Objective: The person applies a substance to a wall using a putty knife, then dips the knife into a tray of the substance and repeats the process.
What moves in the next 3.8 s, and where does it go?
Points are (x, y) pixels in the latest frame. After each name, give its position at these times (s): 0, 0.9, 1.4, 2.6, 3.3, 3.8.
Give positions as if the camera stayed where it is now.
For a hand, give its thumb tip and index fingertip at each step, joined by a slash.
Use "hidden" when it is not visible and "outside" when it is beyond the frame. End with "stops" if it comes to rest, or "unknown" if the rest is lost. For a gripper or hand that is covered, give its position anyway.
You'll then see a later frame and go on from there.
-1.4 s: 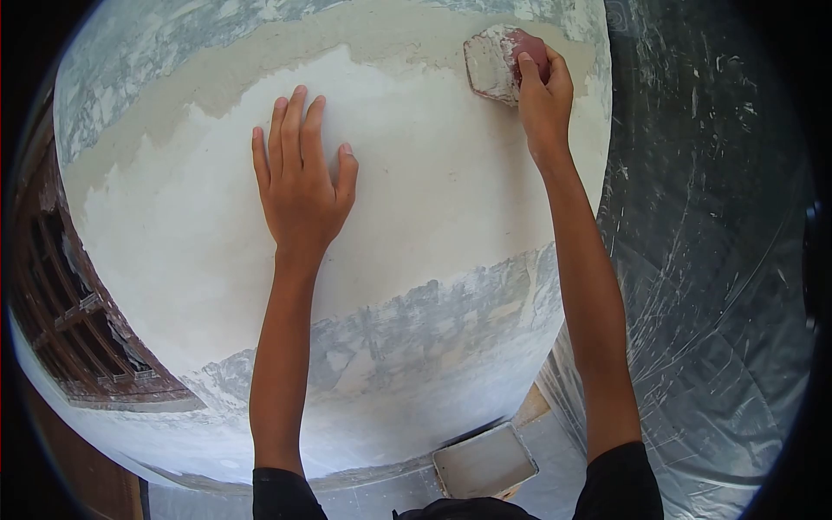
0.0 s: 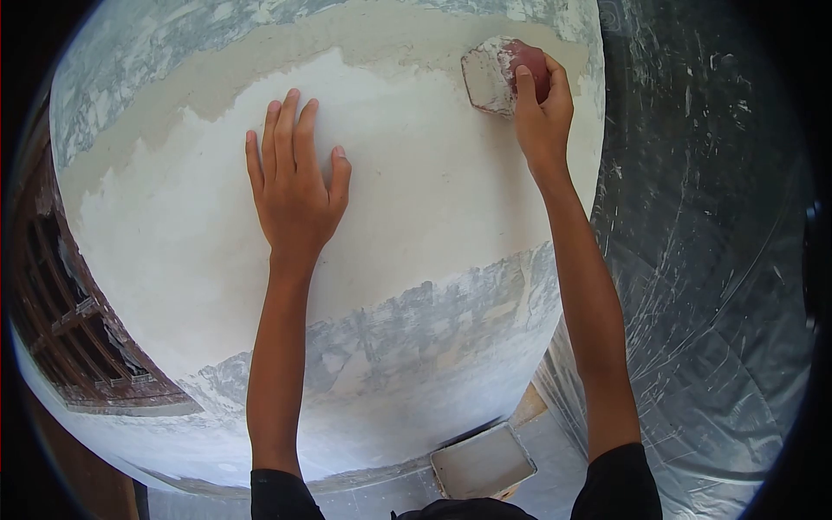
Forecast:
red plaster-covered putty knife: (502, 75) (512, 81) (515, 81) (520, 70) (550, 181) (520, 321)
left hand: (330, 150)/(317, 103) (330, 152)/(317, 103) (330, 151)/(317, 104) (347, 168)/(331, 118) (391, 241)/(374, 196) (412, 357)/(404, 326)
right hand: (529, 68)/(536, 56) (536, 70)/(537, 63) (540, 71)/(542, 62) (528, 67)/(535, 57) (571, 176)/(569, 165) (537, 315)/(533, 303)

